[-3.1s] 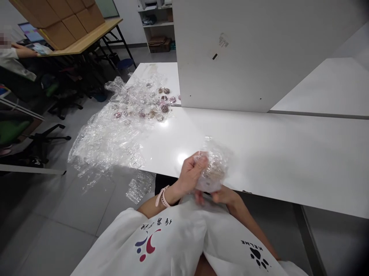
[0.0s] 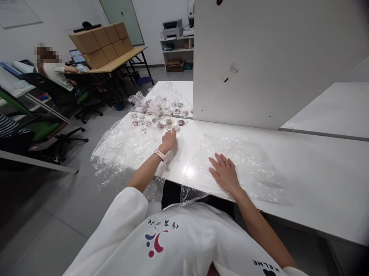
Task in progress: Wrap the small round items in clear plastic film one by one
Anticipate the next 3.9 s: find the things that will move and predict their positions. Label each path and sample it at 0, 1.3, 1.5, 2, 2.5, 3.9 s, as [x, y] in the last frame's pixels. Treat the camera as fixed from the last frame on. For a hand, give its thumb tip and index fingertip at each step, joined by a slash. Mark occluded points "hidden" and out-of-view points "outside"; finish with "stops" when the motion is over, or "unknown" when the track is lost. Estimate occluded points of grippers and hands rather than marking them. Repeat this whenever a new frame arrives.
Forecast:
clear plastic film sheet: [239, 165] [239, 165] [240, 169] [244, 171] [244, 168] [228, 169]
pink round items: [173, 127] [173, 127] [202, 171] [213, 172] [214, 172] [211, 167]
left hand: [172, 141]/[175, 133] [191, 191]/[199, 165] [177, 190]/[188, 177] [215, 157]/[212, 158] [210, 176]/[215, 166] [200, 170]/[205, 160]
right hand: [211, 169]/[210, 159] [221, 174]/[219, 162] [200, 189]/[202, 166] [219, 179]/[217, 177] [217, 180]/[217, 165] [224, 166]/[226, 175]

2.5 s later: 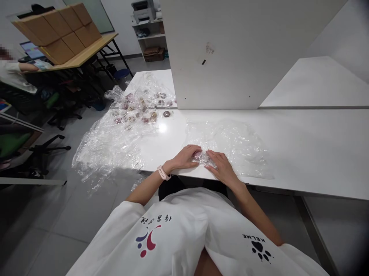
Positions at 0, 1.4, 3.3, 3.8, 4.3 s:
clear plastic film sheet: [229, 150] [216, 153] hidden hidden hidden
left hand: [199, 162]/[203, 152] [190, 158]/[193, 148] [184, 159]/[187, 155] [176, 141]/[178, 135] [168, 105]/[169, 103]
right hand: [207, 165]/[205, 151] [212, 151]/[215, 159] unknown

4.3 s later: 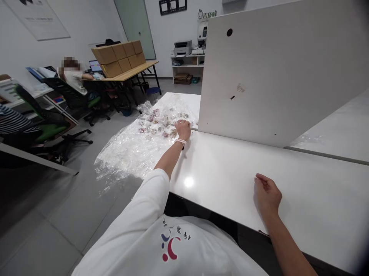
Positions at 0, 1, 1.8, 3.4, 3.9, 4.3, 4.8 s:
clear plastic film sheet: hidden [230, 177] [235, 179] [235, 179] [235, 179] [235, 179] [243, 186]
left hand: [191, 125]/[192, 123] [202, 188]/[200, 183] [191, 138]/[195, 135] [165, 117]/[163, 111] [232, 195]/[235, 188] [195, 200]/[200, 195] [228, 168]/[221, 173]
right hand: [257, 179]/[257, 176] [264, 185]/[275, 177] [222, 187]/[221, 175] [294, 172]/[306, 171] [228, 210]/[229, 194] [227, 216]/[236, 194] [225, 199]/[222, 185]

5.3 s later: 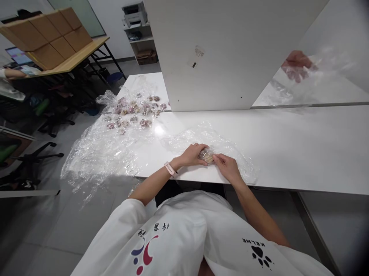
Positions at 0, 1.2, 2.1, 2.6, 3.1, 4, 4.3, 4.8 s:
clear plastic film sheet: [213, 150] [194, 152] [209, 162] [287, 89] hidden hidden hidden hidden
dark purple round item: [204, 154] [193, 155] [210, 156] [286, 83] hidden hidden hidden hidden
gold round item: [209, 157] [199, 155] [213, 161] [285, 90] hidden hidden hidden hidden
clear plastic film sheet: hidden hidden hidden hidden hidden [173, 140] [200, 153] hidden
left hand: [210, 165]/[209, 150] [182, 157]/[183, 146] [209, 158]/[209, 153] [180, 162]/[182, 155] [158, 140]/[162, 133] [153, 125]/[159, 120] [164, 132]/[167, 127] [160, 131]/[160, 130]
right hand: [215, 156]/[214, 158] [201, 159]/[200, 154] [209, 165]/[205, 156] [286, 75]/[279, 81] [250, 108]/[249, 108] [185, 135]/[184, 136] [217, 127]/[217, 132] unknown

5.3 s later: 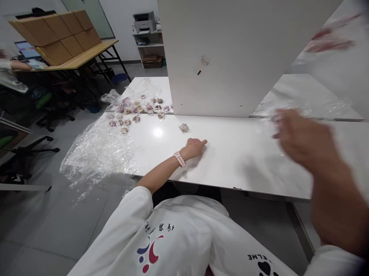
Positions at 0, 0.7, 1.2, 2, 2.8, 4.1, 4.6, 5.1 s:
clear plastic film sheet: hidden [213, 156] [218, 152] [215, 154] [206, 153] [207, 167] [223, 164] hidden
pale gold round item: hidden hidden [198, 163] [198, 161] [199, 156] [209, 160] [225, 158] hidden
left hand: [199, 150]/[203, 147] [207, 169]/[210, 164] [192, 163]/[190, 160] [190, 154]/[188, 151] [185, 153]/[188, 148] [205, 155]/[203, 157] [209, 161]/[209, 154] [184, 165]/[185, 158]

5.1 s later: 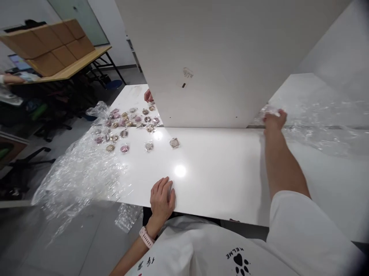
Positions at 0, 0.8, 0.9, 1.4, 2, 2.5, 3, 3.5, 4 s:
clear plastic film sheet: hidden [206, 195] [206, 199] [209, 191] [209, 191] [213, 192] [207, 176] [209, 175] [202, 169]
silver-brown round item: [175, 143] [175, 143] [175, 143] [175, 143] [205, 174] [202, 187] [202, 171] [203, 178] [201, 169]
silver round item: [149, 146] [149, 146] [149, 146] [149, 146] [149, 146] [149, 146] [200, 169] [200, 175] [198, 165]
left hand: [172, 191]/[173, 183] [180, 184]/[175, 169] [176, 181]/[173, 171] [154, 149]/[154, 143] [189, 196]/[196, 192] [181, 216]/[187, 208] [190, 163]/[191, 165] [194, 184]/[202, 175] [194, 165]/[193, 159]

